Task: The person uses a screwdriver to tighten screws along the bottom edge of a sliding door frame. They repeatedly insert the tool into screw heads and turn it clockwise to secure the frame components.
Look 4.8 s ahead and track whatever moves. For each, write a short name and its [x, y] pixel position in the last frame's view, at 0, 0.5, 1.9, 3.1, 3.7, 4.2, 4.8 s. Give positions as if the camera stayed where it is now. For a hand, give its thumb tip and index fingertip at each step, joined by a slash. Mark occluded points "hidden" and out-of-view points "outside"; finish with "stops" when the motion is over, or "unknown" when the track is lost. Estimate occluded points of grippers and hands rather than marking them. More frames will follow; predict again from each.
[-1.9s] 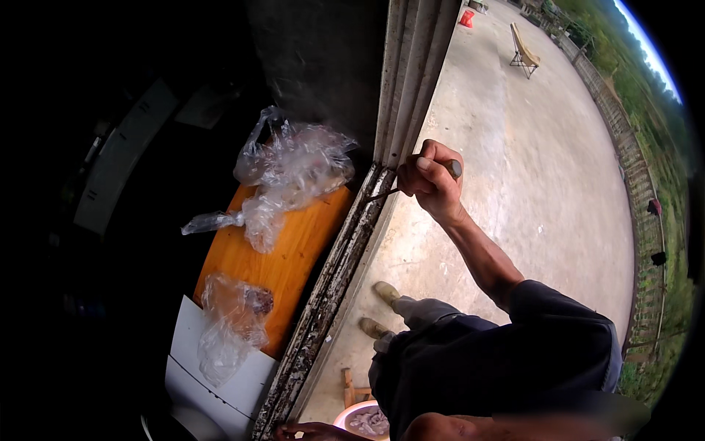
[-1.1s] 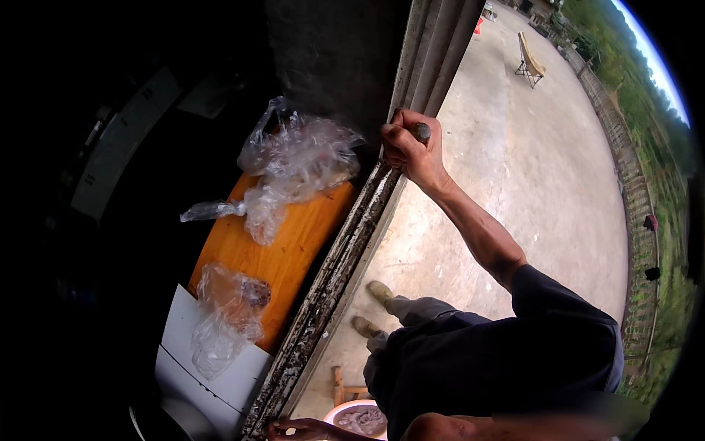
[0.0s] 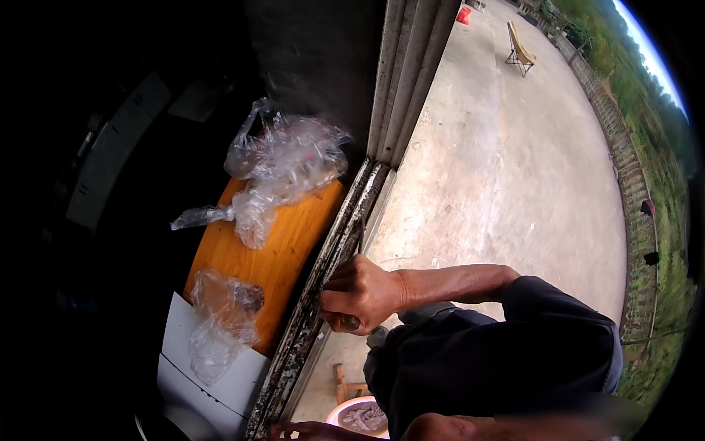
yellow-handled screwdriver: [350, 298] [327, 332] [341, 278] [332, 293] [330, 278] [327, 269] [330, 258]
left hand: [273, 425]/[272, 425] [299, 362]/[289, 350] [320, 306]/[301, 290] [328, 300]/[301, 282] [343, 274]/[307, 254] [340, 267]/[305, 249] [341, 258]/[307, 240]
right hand: [333, 307]/[343, 307] [318, 322]/[317, 312] [339, 277]/[336, 267] [335, 294]/[330, 282] [339, 281]/[333, 263] [339, 276]/[335, 261] [342, 267]/[338, 250]

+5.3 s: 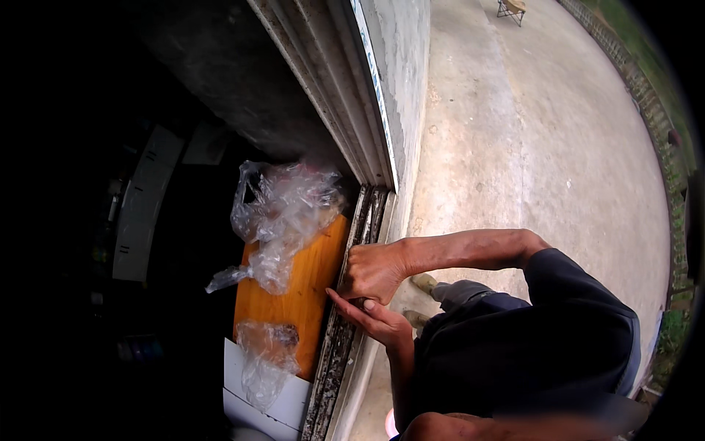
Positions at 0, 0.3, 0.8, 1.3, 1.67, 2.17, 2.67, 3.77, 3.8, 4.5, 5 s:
yellow-handled screwdriver: [357, 301] [367, 295] [372, 305] [371, 338] [324, 373] [321, 371] [356, 374] [343, 328] [344, 319] [368, 312] [354, 296]
left hand: [365, 304]/[330, 291] [375, 297]/[338, 285] [381, 304]/[346, 296] [380, 336]/[336, 327] [323, 374]/[297, 358] [321, 372]/[293, 354] [356, 370]/[324, 359] [341, 324]/[316, 309] [342, 317]/[318, 302] [375, 316]/[349, 299] [363, 291]/[333, 283]
right hand: [368, 303]/[362, 291] [374, 299]/[369, 286] [377, 306]/[375, 293] [377, 334]/[370, 324] [337, 369]/[334, 356] [337, 364]/[328, 350] [366, 364]/[360, 351] [348, 324]/[346, 308] [349, 317]/[348, 301] [365, 308]/[368, 297] [345, 293]/[351, 279]

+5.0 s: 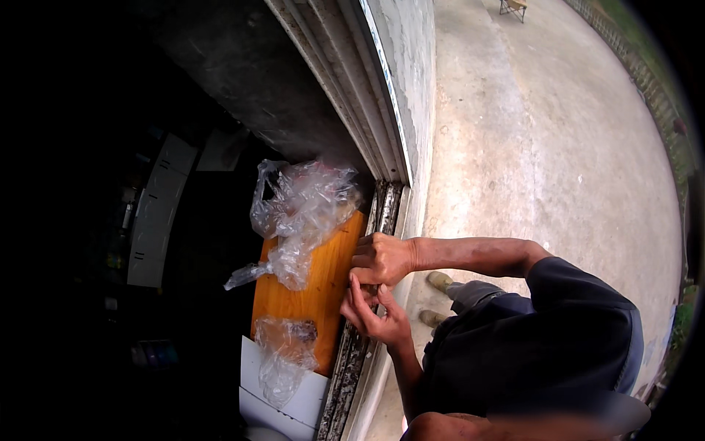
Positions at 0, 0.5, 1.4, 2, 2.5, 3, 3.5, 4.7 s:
yellow-handled screwdriver: [371, 290] [374, 287] [407, 184] [396, 170] [399, 181] [401, 257] [420, 181] [371, 231]
left hand: [380, 283]/[350, 276] [383, 284]/[349, 276] [379, 294]/[350, 286] [377, 309]/[351, 301] [379, 310]/[355, 301] [374, 320]/[351, 310] [377, 318]/[358, 307] [372, 340]/[355, 330]
right hand: [362, 287]/[368, 273] [365, 287]/[372, 272] [377, 193]/[397, 195] [369, 172]/[393, 174] [370, 192]/[396, 186] [392, 287]/[405, 276] [418, 188]/[439, 184] [353, 244]/[376, 237]

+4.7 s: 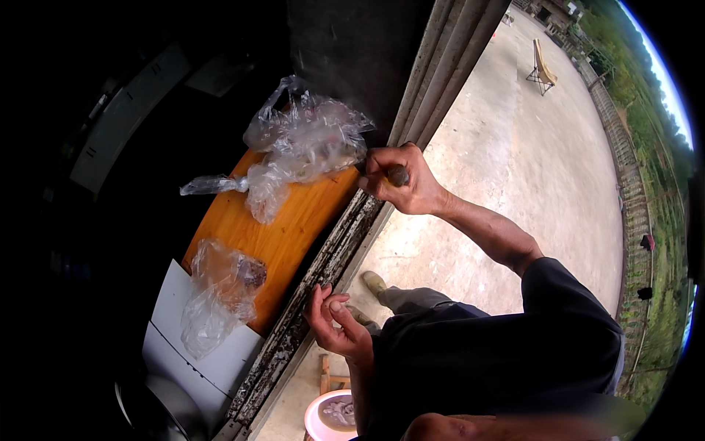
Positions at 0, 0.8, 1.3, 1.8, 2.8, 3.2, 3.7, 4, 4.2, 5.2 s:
yellow-handled screwdriver: [388, 179] [418, 208] [411, 241] [437, 231] [449, 174] [433, 182] [432, 169] [429, 164] [422, 168] [440, 150]
left hand: [331, 303]/[315, 287] [300, 361]/[291, 350] [313, 367]/[302, 356] [370, 351]/[359, 340] [411, 264]/[409, 253] [409, 187]/[419, 180] [414, 170]/[421, 171] [413, 164]/[422, 164] [406, 169]/[415, 168] [423, 150]/[432, 150]
right hand: [364, 184]/[389, 187] [402, 215]/[421, 219] [407, 279]/[427, 270] [450, 245]/[459, 238] [466, 155]/[466, 170] [462, 163]/[455, 171] [456, 166]/[443, 153] [455, 157]/[440, 150] [448, 157]/[433, 154] [467, 144]/[452, 139]

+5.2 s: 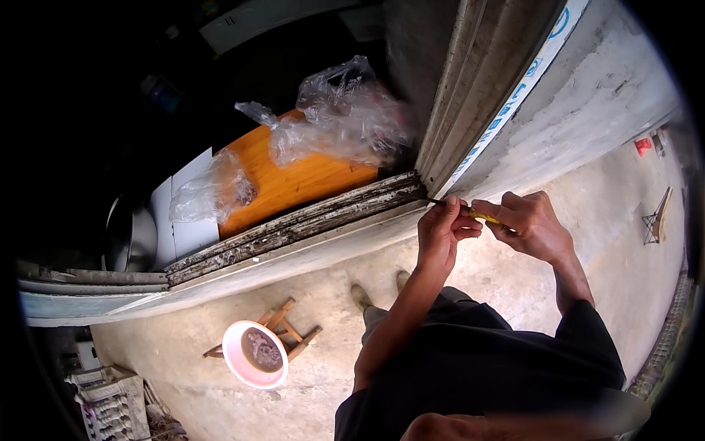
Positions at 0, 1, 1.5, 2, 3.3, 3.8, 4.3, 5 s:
yellow-handled screwdriver: [464, 209] [452, 232] [436, 243] [419, 249] [390, 243] [437, 224] [434, 226] [427, 226]
left hand: [449, 197]/[463, 205] [437, 216]/[451, 225] [430, 226]/[440, 242] [418, 234]/[424, 251] [385, 226]/[402, 236] [439, 201]/[448, 217] [431, 202]/[439, 217] [421, 213]/[425, 224]
right hand: [495, 224]/[477, 205] [477, 247]/[465, 227] [451, 274]/[446, 244] [428, 289]/[425, 252] [410, 263]/[395, 239] [441, 247]/[442, 224] [444, 249]/[440, 220] [443, 262]/[431, 225]

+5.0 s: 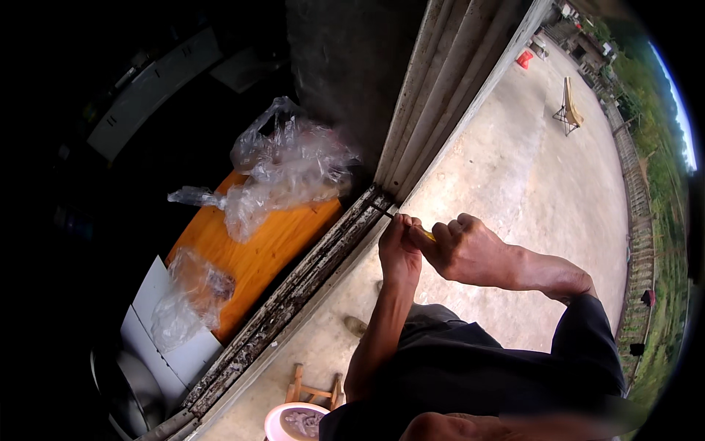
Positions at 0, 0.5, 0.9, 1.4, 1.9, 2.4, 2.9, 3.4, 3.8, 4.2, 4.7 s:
yellow-handled screwdriver: [410, 225] [404, 233] [409, 218] [406, 218] [413, 210] [432, 214] [432, 227] [425, 232] stops
left hand: [394, 218]/[404, 224] [392, 220]/[401, 228] [392, 210]/[401, 214] [389, 210]/[402, 214] [392, 201]/[404, 204] [411, 204]/[425, 209] [415, 213]/[426, 221] [410, 216]/[422, 227] [413, 219]/[423, 229] stops
right hand: [443, 244]/[419, 221] [443, 251]/[420, 227] [440, 235]/[417, 213] [443, 228]/[422, 211] [440, 224]/[420, 209] [459, 229]/[440, 211] [458, 245]/[441, 223] [447, 259]/[431, 231] [451, 262]/[437, 234] [451, 264]/[437, 238] [456, 256]/[443, 238]

